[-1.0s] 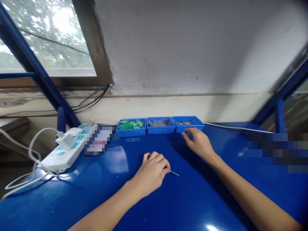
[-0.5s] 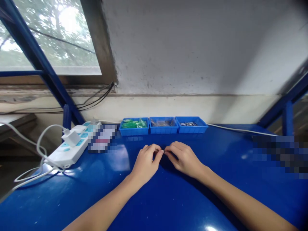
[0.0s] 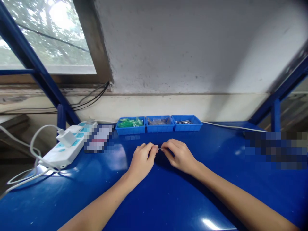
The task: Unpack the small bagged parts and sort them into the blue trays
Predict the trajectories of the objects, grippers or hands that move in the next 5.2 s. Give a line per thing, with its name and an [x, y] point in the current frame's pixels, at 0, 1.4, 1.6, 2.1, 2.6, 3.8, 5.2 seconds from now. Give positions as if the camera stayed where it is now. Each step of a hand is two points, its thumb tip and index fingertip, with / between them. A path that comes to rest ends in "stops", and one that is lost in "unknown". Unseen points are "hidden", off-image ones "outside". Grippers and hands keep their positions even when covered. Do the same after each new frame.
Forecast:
blue plastic tray: [160, 124] [160, 124] [160, 124] [159, 123] [154, 141] [160, 132] [151, 126]
blue plastic tray: [187, 123] [187, 120] [188, 120] [190, 122] [191, 128] [186, 134] [189, 134]
bunch of loose metal pins: [183, 122] [185, 120] [186, 120] [188, 121] [189, 128] [179, 139] [180, 151]
bunch of clear parts bags: [159, 121] [159, 121] [159, 121] [159, 122] [155, 140] [169, 141] [160, 155]
left hand: [156, 147]/[156, 153] [157, 149]/[159, 154] [157, 147]/[159, 151] [167, 131]/[166, 127] [151, 149]/[151, 143] [168, 147]/[167, 138] [150, 144]/[149, 135]
right hand: [164, 149]/[162, 151] [176, 131]/[177, 125] [176, 131]/[179, 127] [181, 130]/[185, 130] [201, 133]/[200, 133] [187, 144]/[194, 133] [196, 148]/[204, 130]

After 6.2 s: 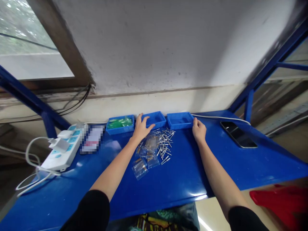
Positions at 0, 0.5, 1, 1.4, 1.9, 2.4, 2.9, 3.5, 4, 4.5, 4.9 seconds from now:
blue plastic tray: [120, 125] [120, 125] [120, 125] [121, 126] [123, 127] [124, 129] [129, 142] [158, 136] [142, 135] [116, 123] [123, 126]
bunch of green parts bags: [120, 123] [120, 123] [120, 123] [121, 124] [123, 125] [124, 127] [138, 138] [167, 146] [158, 150] stops
left hand: [153, 125]/[150, 118] [144, 146]/[147, 141] [129, 137]/[129, 132] [118, 133]/[116, 132] [122, 135]/[107, 122] [123, 137]/[106, 125] [135, 149]/[124, 138] [157, 149]/[160, 142] [140, 145]/[144, 140] [116, 130]/[110, 122] [116, 131]/[115, 127]
right hand: [195, 119]/[192, 121] [183, 125]/[192, 117] [185, 122]/[192, 117] [185, 123]/[192, 118] [183, 123]/[190, 119] stops

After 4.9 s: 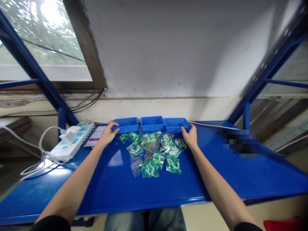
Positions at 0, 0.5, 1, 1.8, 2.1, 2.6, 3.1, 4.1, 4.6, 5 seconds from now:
small green parts bag: hidden hidden hidden hidden hidden hidden hidden [136, 150] [137, 148] [137, 143]
small green parts bag: [173, 166] [173, 166] [173, 166] [173, 166] [173, 166] [173, 166] [175, 168] [178, 179] stops
left hand: [119, 128]/[119, 126] [121, 128]/[123, 126] [123, 129]/[125, 124] [143, 130]/[144, 123] [147, 125]/[147, 125] [137, 138]/[138, 131] [139, 149]/[140, 142] [135, 145]/[134, 144] [135, 143]/[132, 144] [135, 142]/[133, 144]
right hand: [182, 127]/[189, 123] [179, 127]/[186, 121] [178, 128]/[187, 121] [177, 129]/[185, 121] [177, 129]/[184, 121] [178, 128]/[178, 125] [160, 138]/[160, 135] [162, 145]/[159, 138] stops

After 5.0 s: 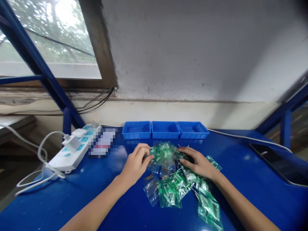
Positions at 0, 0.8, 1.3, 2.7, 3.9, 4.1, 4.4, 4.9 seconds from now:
small green parts bag: [154, 156] [162, 152] [169, 157] [154, 150] [133, 116] [138, 121] [143, 129] [143, 129]
left hand: [151, 154]/[148, 157] [155, 162]/[158, 168] [161, 170]/[165, 167] [150, 151]/[152, 148] [131, 123]/[130, 122] [137, 126]/[136, 123] [149, 156]/[148, 145] [156, 164]/[156, 161]
right hand: [181, 159]/[177, 149] [171, 161]/[168, 148] [181, 159]/[181, 160] [189, 166]/[175, 164] [181, 168]/[174, 163] [182, 164]/[175, 159] [196, 164]/[185, 162] [190, 165]/[181, 164]

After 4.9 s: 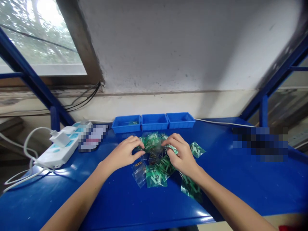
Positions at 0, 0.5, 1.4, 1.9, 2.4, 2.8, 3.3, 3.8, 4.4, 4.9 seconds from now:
small clear parts bag: hidden hidden [158, 147] [156, 149] [224, 85] [148, 122] stops
small clear parts bag: hidden hidden hidden hidden hidden [135, 155] [144, 144] [143, 144] [142, 144] [180, 107]
left hand: [143, 153]/[143, 151] [145, 157]/[142, 154] [154, 151]/[156, 157] [147, 153]/[153, 156] [143, 167]/[140, 155] [141, 154]/[141, 153] [144, 152]/[148, 153] [142, 151]/[145, 152] [138, 145]/[142, 145] [143, 169]/[142, 158]
right hand: [171, 148]/[163, 149] [160, 153]/[155, 154] [160, 152]/[160, 147] [158, 148]/[156, 150] [206, 97]/[207, 90] [157, 136]/[158, 134] [150, 146]/[147, 140] [147, 146]/[145, 153] [142, 154]/[141, 149] [186, 109]/[188, 108]

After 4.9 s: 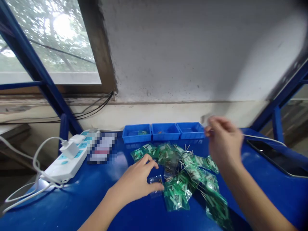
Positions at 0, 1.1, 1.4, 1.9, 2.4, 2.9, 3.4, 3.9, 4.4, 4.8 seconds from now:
small clear parts bag: [208, 119] [159, 130] [159, 130] [159, 130] [159, 130] [159, 130] hidden hidden hidden hidden
small clear parts bag: [155, 184] [159, 154] [158, 160] [160, 156] [158, 153] [268, 103] [160, 131] stops
small green parts bag: [176, 198] [176, 198] [176, 198] [176, 198] [176, 198] [176, 196] [160, 165] [166, 151] [164, 155] [182, 135]
small green parts bag: [217, 210] [217, 210] [217, 210] [217, 210] [217, 210] [217, 210] [217, 210] [217, 210] [217, 210] [198, 202]
left hand: [162, 186]/[158, 172] [151, 161]/[158, 168] [154, 153]/[157, 155] [159, 164]/[163, 164] [154, 155]/[154, 156] [177, 202]/[171, 181] [159, 169]/[158, 164] [160, 164]/[162, 160] [159, 163]/[160, 163] outside/[233, 226]
right hand: [210, 120]/[211, 120] [161, 157]/[163, 162] [168, 160]/[159, 158] [163, 151]/[164, 159] [164, 160]/[161, 149] [252, 117]/[253, 111] [178, 146]/[175, 147] [169, 153]/[169, 150] [164, 162]/[166, 165] [187, 138]/[185, 140]

